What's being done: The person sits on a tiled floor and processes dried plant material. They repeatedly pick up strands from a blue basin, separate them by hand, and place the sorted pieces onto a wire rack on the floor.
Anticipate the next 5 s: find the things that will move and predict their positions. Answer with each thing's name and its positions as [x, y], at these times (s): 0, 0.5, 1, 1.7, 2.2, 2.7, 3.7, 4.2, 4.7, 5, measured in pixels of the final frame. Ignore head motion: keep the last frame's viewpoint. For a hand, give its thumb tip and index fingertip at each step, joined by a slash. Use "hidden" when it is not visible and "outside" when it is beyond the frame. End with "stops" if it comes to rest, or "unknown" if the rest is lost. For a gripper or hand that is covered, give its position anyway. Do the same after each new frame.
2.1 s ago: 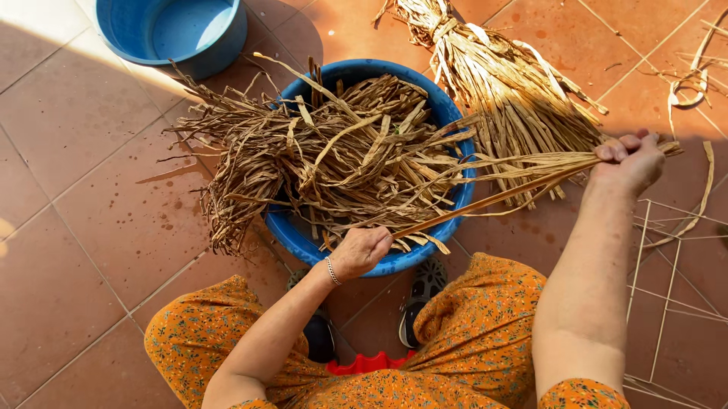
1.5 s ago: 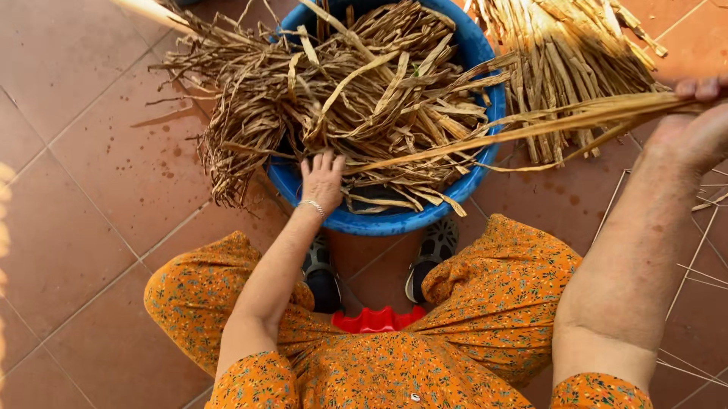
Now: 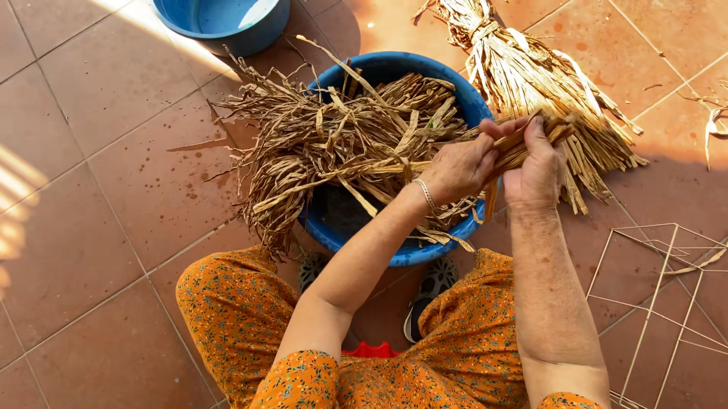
bunch of long dried plant strands: [508, 150] [494, 162] [489, 174] [494, 179] [528, 163] [555, 178] [559, 176] [576, 200] [562, 206] [514, 182]
loose heap of dried plant strands: [353, 148] [353, 148] [353, 148] [353, 148] [356, 137] [346, 123] [353, 131] stops
left hand: [496, 151]/[492, 144] [474, 168]/[468, 168] [443, 183]/[442, 183] [385, 183]/[392, 177] [324, 209]/[308, 163] [290, 126]/[304, 111] [485, 188]/[482, 186] [409, 224]/[404, 223] [354, 218]/[352, 217] [365, 212]/[364, 212]
right hand: [540, 118]/[521, 123] [544, 112]/[526, 120] [541, 113]/[523, 125] [545, 114]/[529, 130] [623, 102]/[600, 117] [631, 114]/[613, 133] [721, 143]/[693, 140] outside unknown

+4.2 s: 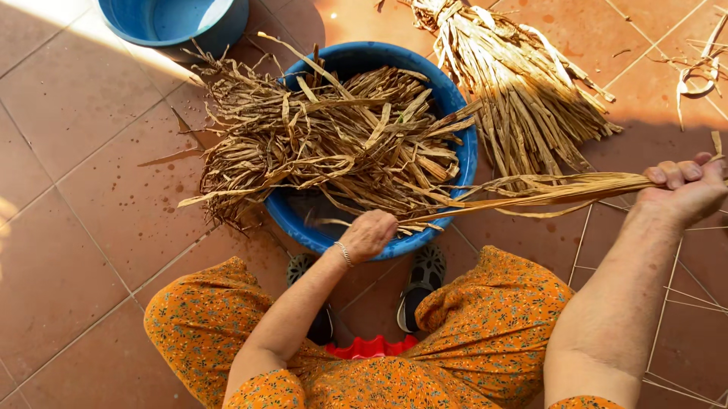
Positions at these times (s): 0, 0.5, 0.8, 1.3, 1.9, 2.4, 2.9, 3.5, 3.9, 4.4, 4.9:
bunch of long dried plant strands: [557, 191] [545, 196] [494, 178] [482, 189] [479, 186] [481, 185] [482, 184] [490, 194] [485, 190] [492, 193] [475, 184]
loose heap of dried plant strands: [328, 136] [328, 136] [328, 136] [328, 145] [324, 143] [325, 152] [337, 155] [335, 160] [337, 159] [332, 151] [330, 149]
left hand: [393, 227]/[389, 227] [339, 224]/[338, 223] [351, 217]/[350, 217] [390, 151]/[393, 141] [369, 216]/[380, 192] [371, 218]/[368, 207] [339, 166]/[347, 103] [343, 234]/[343, 206] [360, 197]/[352, 169] [359, 185]/[349, 163] [366, 226]/[374, 206]

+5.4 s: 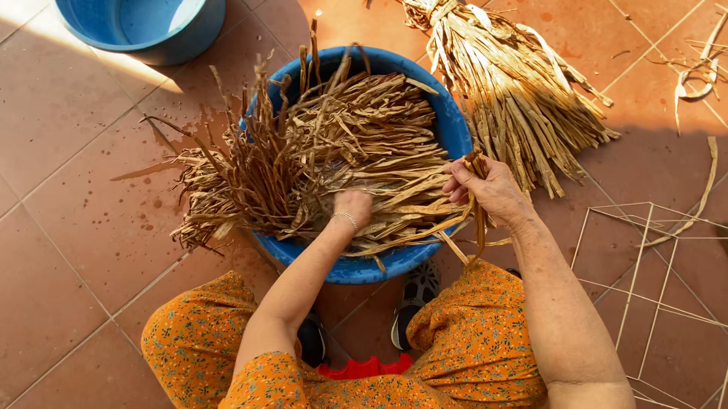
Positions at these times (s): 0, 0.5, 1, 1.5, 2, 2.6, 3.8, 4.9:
bunch of long dried plant strands: [478, 216] [482, 218] [432, 204] [413, 197] [472, 177] [525, 205] [496, 180] [427, 185]
loose heap of dried plant strands: [321, 161] [319, 185] stops
left hand: [367, 208]/[365, 207] [401, 177]/[402, 178] [413, 168]/[420, 158] [420, 154]/[423, 164] [422, 219]/[415, 227] [365, 240]/[357, 238] [465, 163]/[469, 156] [428, 138]/[429, 155]
right hand: [457, 164]/[449, 173] [467, 157]/[462, 161] [430, 150]/[426, 144] [431, 115]/[419, 126] [565, 108]/[547, 112] [694, 165]/[673, 165] [521, 112]/[514, 115] [444, 98]/[435, 108]

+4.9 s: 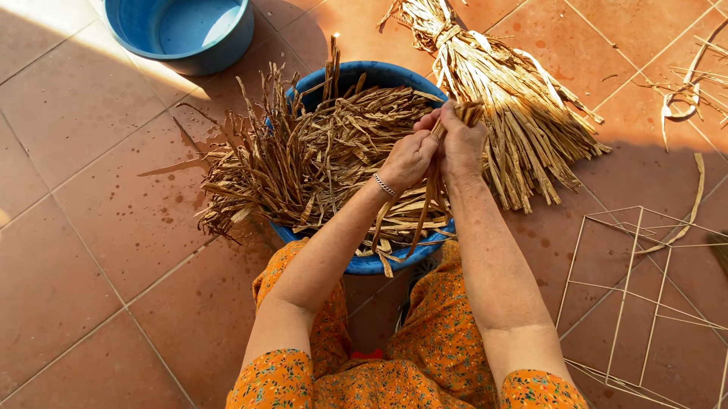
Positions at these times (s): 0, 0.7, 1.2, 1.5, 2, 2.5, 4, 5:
bunch of long dried plant strands: [433, 182] [484, 176] [517, 207] [536, 226] [545, 231] [479, 174] [373, 224] [449, 95]
loose heap of dried plant strands: [328, 165] [328, 165] [328, 165] [328, 165] [328, 165] [328, 165] [322, 173] [342, 152]
left hand: [434, 139]/[435, 156] [441, 214]/[434, 220] [423, 256]/[412, 257] [402, 266]/[392, 264] [344, 240]/[341, 236] [461, 242]/[441, 151] [342, 226]/[355, 199] [390, 161]/[385, 155]
right hand: [451, 100]/[442, 108] [553, 118]/[547, 123] [626, 160]/[623, 167] [658, 191]/[652, 194] [691, 218]/[672, 216] [570, 115]/[557, 106] [393, 205]/[393, 200] outside/[516, 12]

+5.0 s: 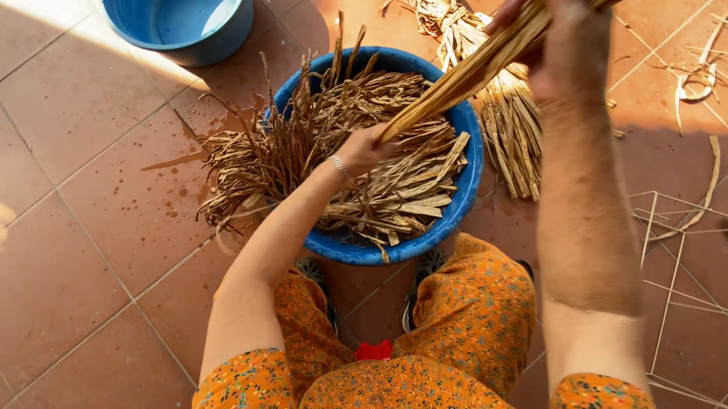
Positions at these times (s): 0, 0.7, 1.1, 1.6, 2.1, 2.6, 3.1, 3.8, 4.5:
bunch of long dried plant strands: [455, 82] [398, 138] [412, 170] outside [682, 314] [674, 289] outside outside [660, 215]
left hand: [397, 152]/[392, 146] [325, 82]/[327, 73] [351, 115]/[354, 103] [654, 203]/outside [459, 193]/[476, 185] [430, 206]/[441, 198] [383, 201]/[391, 191] [355, 188]/[364, 176] [351, 188]/[357, 177]
right hand: outside [573, 153]/[544, 151] [529, 216]/[518, 211] outside [567, 310]/[579, 310] [554, 269]/[568, 266] outside outside [609, 398]/[582, 374]

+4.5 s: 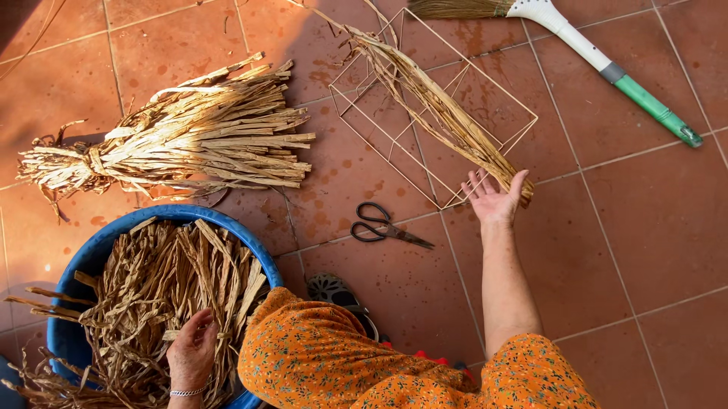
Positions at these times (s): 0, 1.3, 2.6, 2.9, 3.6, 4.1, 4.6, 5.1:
single thin dried plant strand: hidden hidden [157, 254] [141, 228] [265, 187] [284, 174] [242, 196] [234, 236]
single flat dried plant strand: hidden hidden hidden hidden [193, 345] [193, 345] [178, 336] [123, 320]
left hand: [215, 325]/[209, 312] [212, 319]/[209, 313] [183, 258]/[178, 239] [154, 232]/[162, 222] [272, 283]/[274, 287] [280, 306]/[281, 308] [231, 315]/[232, 306] [204, 285]/[207, 281]
right hand: [520, 175]/[497, 178] [303, 226]/[299, 227] [145, 255]/[148, 265] [104, 207]/[103, 227] [249, 63]/[241, 70] [293, 15]/[288, 25] [181, 104]/[199, 112] [156, 220]/[159, 222]

